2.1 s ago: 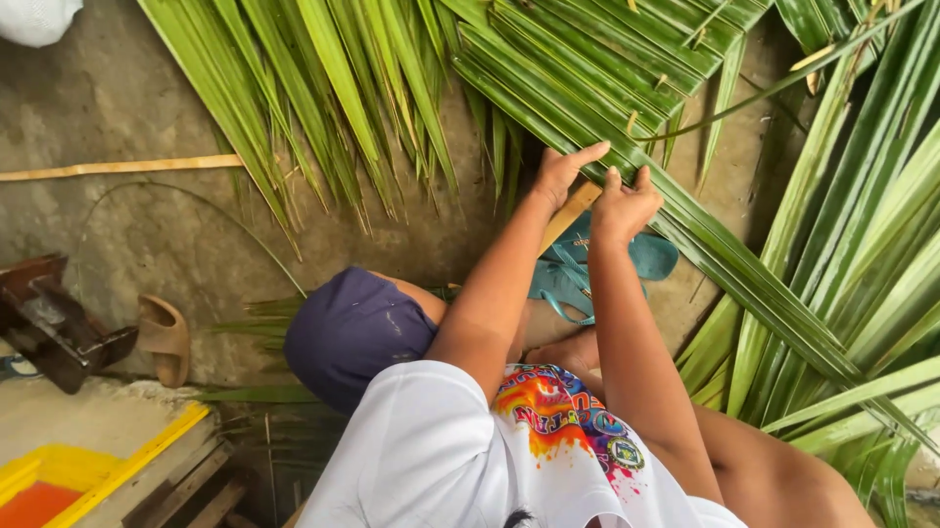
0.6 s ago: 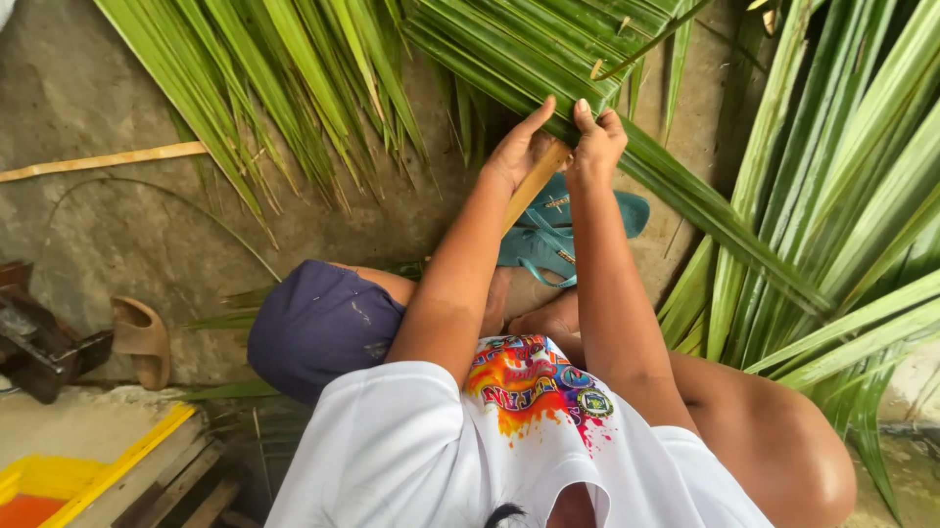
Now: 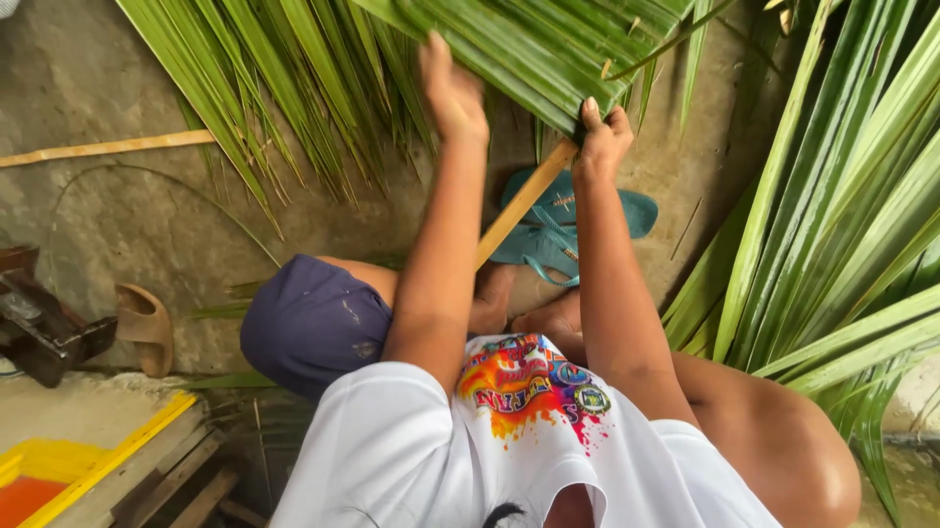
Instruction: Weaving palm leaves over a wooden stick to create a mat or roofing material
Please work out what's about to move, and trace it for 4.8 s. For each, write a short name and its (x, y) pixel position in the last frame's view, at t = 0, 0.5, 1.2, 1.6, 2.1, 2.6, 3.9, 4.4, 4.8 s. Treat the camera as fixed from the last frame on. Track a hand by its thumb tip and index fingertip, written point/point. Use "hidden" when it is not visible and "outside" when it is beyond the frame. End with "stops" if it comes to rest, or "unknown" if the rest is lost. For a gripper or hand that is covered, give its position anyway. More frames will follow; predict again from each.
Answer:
woven palm leaf panel on a wooden stick: (566, 44) (554, 43) (549, 48) (547, 48) (546, 49) (548, 48) (544, 40) (548, 31) (560, 30)
left hand: (438, 44)/(438, 30) (564, 95)/(560, 113) (564, 94)/(560, 102) (566, 94)/(560, 98) (563, 96)/(558, 98) (566, 96)/(561, 98) (587, 81)/(552, 105) (583, 93)/(552, 113) (592, 88)/(565, 102)
right hand: (590, 101)/(589, 105) (590, 102)/(588, 104) (606, 102)/(596, 98) (590, 106)/(583, 103) (592, 104)/(587, 107) (592, 106)/(586, 106) (557, 142)/(564, 150) (574, 139)/(573, 162) (602, 124)/(585, 146)

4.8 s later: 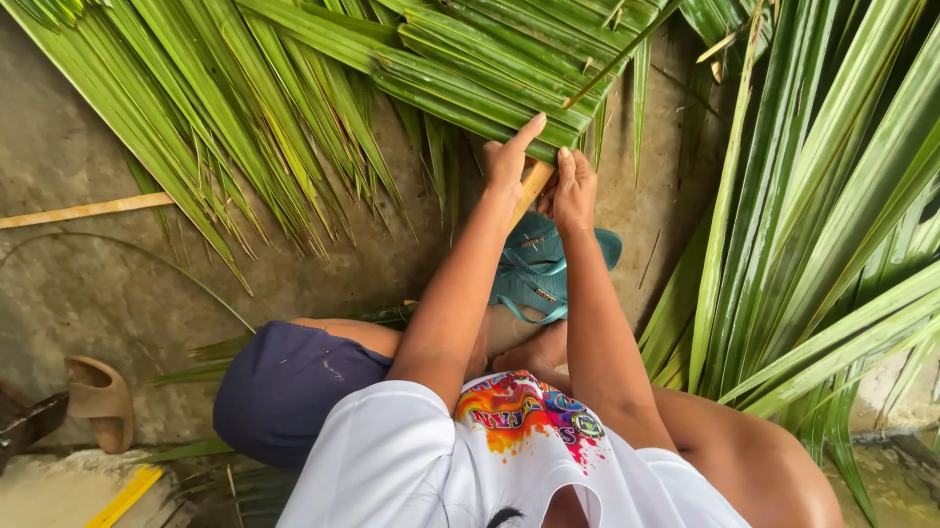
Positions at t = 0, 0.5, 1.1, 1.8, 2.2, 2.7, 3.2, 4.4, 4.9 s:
woven palm leaf panel on a wooden stick: (521, 66) (515, 73) (514, 70) (512, 69) (525, 68) (518, 65) (510, 41) (535, 56) (525, 54)
long green palm leaf: (467, 111) (465, 108) (465, 102) (463, 99) (470, 101) (468, 99) (462, 94) (468, 85) hidden
thin palm stitching strip: (629, 53) (629, 53) (629, 53) (629, 53) (629, 53) (629, 53) (640, 34) (617, 23) (616, 37)
left hand: (556, 117)/(531, 130) (552, 115)/(533, 127) (540, 109)/(532, 135) (540, 105)/(513, 132) (545, 110)/(544, 120) (538, 103)/(532, 116) (556, 93)/(533, 108) (559, 97)/(546, 117) (565, 90)/(545, 125)
right hand: (568, 149)/(554, 170) (608, 125)/(593, 125) (567, 145)/(559, 150) (568, 136)/(563, 142) (569, 102)/(576, 98) (574, 110)/(572, 112) (555, 97)/(561, 102) (577, 103)/(590, 101) unknown

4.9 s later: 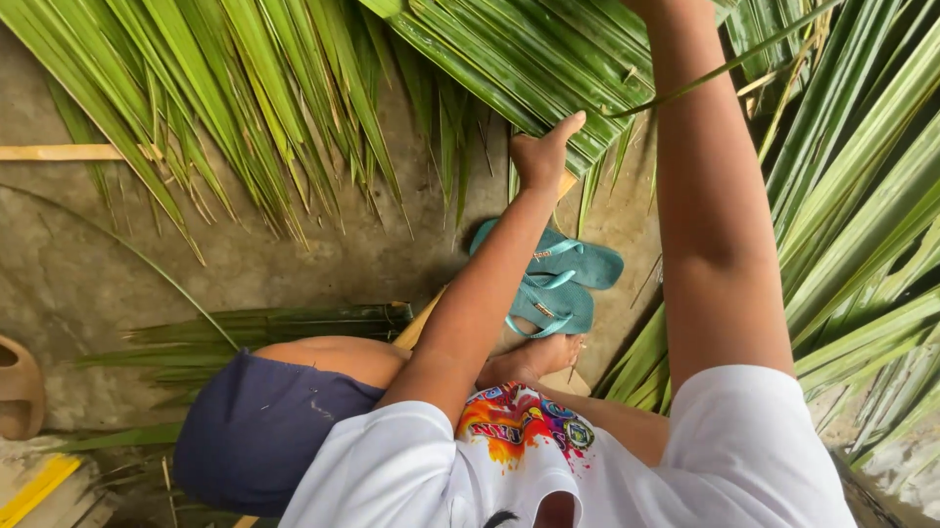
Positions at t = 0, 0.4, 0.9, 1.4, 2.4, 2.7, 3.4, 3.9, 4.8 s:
woven palm leaf panel on a wooden stick: (551, 66) (550, 71) (558, 78) (558, 84) (564, 75) (558, 76) (557, 77) (543, 73) (546, 76)
thin palm stitching strip: (695, 97) (699, 113) (703, 135) (662, 195) (715, 215) (696, 99) (671, 265) (745, 87) (649, 341)
left hand: (587, 114)/(557, 144) (579, 109)/(548, 144) (565, 113)/(544, 145) (568, 117)/(549, 152) (576, 122)/(567, 124) (574, 119)/(566, 121) (575, 113)/(565, 118) (566, 105)/(555, 109) (568, 108)/(557, 116)

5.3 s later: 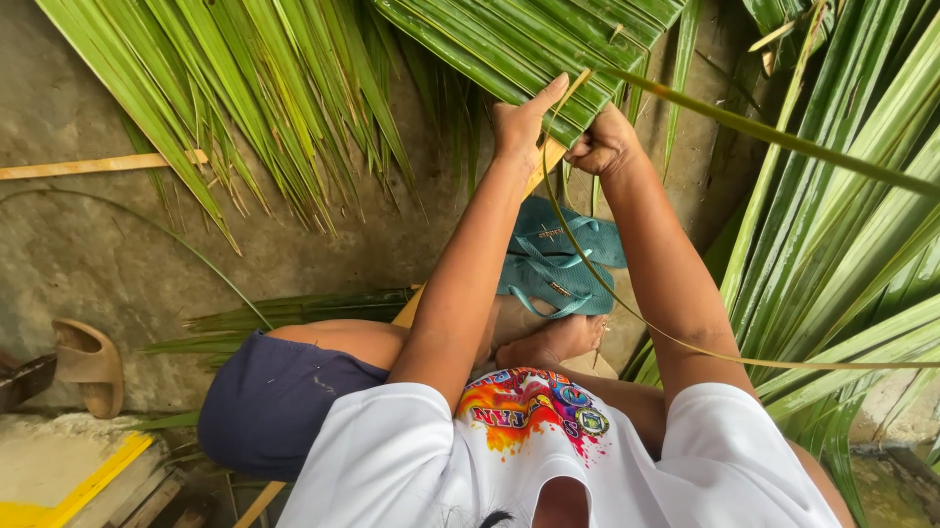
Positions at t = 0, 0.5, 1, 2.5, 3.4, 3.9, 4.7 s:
woven palm leaf panel on a wooden stick: (540, 51) (535, 52) (538, 44) outside (542, 10) (543, 17) (560, 37)
thin palm stitching strip: (632, 311) (624, 308) (606, 306) (565, 219) (558, 107) (580, 87) (563, 153)
left hand: (560, 83)/(553, 94) (558, 86)/(550, 92) (561, 89)/(552, 115) (573, 67)/(550, 90) (554, 79)/(550, 108) (558, 82)/(555, 105) (565, 85)/(560, 106)
right hand: (572, 95)/(579, 109) (573, 95)/(578, 108) (566, 121)/(569, 106) (908, 282)/(869, 299) (526, 4)/outside (546, 6)/outside (555, 165)/(543, 134)

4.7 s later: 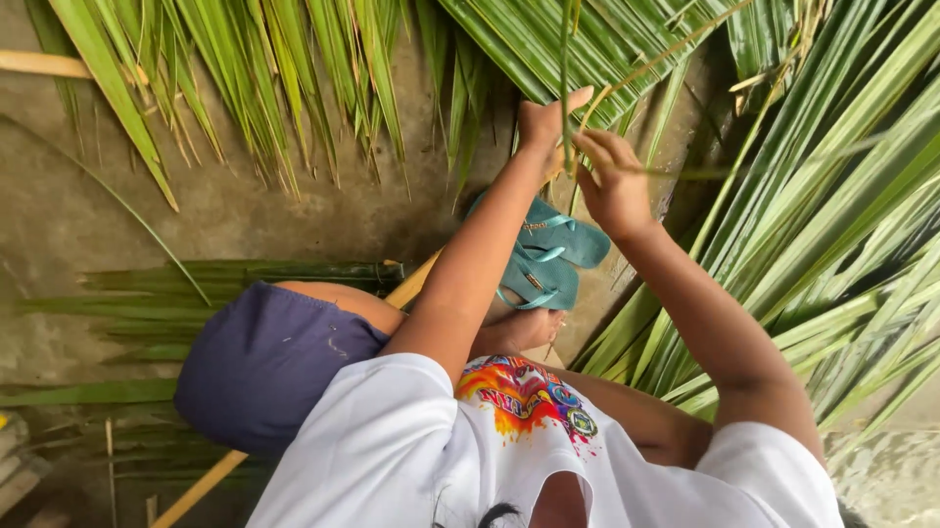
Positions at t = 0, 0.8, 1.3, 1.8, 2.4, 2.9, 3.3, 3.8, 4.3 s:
woven palm leaf panel on a wooden stick: (587, 47) (569, 39) (562, 46) (560, 56) stops
thin palm stitching strip: (587, 154) (731, 101) (641, 213) (693, 158) (588, 294) (520, 134) (492, 230) (554, 69) (553, 85)
left hand: (586, 94)/(571, 114) (587, 109)/(555, 132) (590, 105)/(547, 129) (611, 100)/(537, 116) (606, 101)/(540, 114) (584, 127)/(560, 135) (588, 109)/(544, 121) (587, 103)/(524, 114) (599, 101)/(534, 112)
right hand: (575, 165)/(573, 132) (555, 179)/(553, 168) (537, 199)/(541, 179) (517, 266)/(509, 233) (507, 305)/(502, 279) (557, 135)/(552, 143) (568, 155)/(566, 147) (547, 169)/(533, 167) (514, 190)/(509, 210)

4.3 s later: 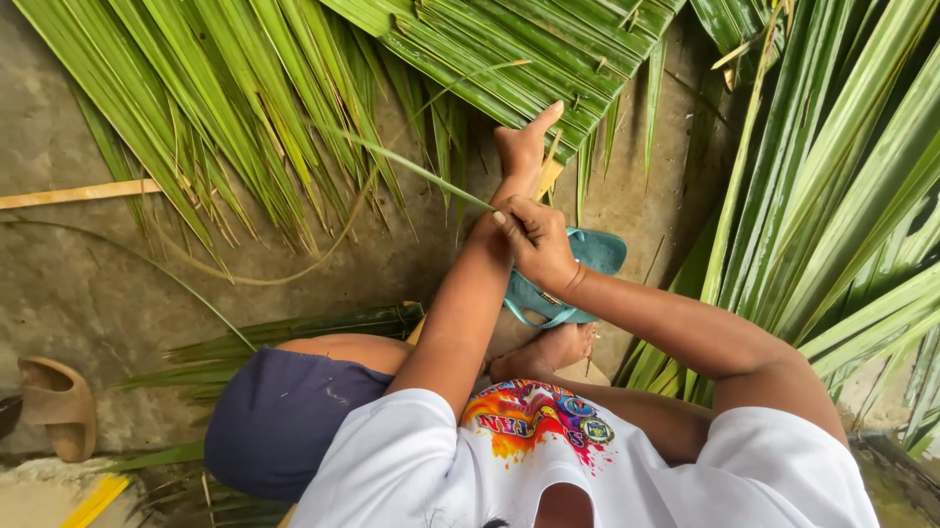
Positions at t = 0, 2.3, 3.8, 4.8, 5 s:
woven palm leaf panel on a wooden stick: (529, 59) outside (516, 76) stops
thin palm stitching strip: (397, 161) (317, 408) stops
long green palm leaf: hidden hidden (675, 185) (600, 284) (552, 305)
long green palm leaf: hidden hidden hidden (769, 221) (726, 294)
left hand: (577, 99)/(524, 121) (485, 222)/(472, 209) (688, 158)/(696, 149) (635, 332)/(638, 318) (592, 360)/(592, 347)
right hand: (496, 212)/(497, 231) (907, 54)/(912, 52) (785, 153)/(796, 164) (873, 289)/(867, 281) (783, 322)/(774, 315)

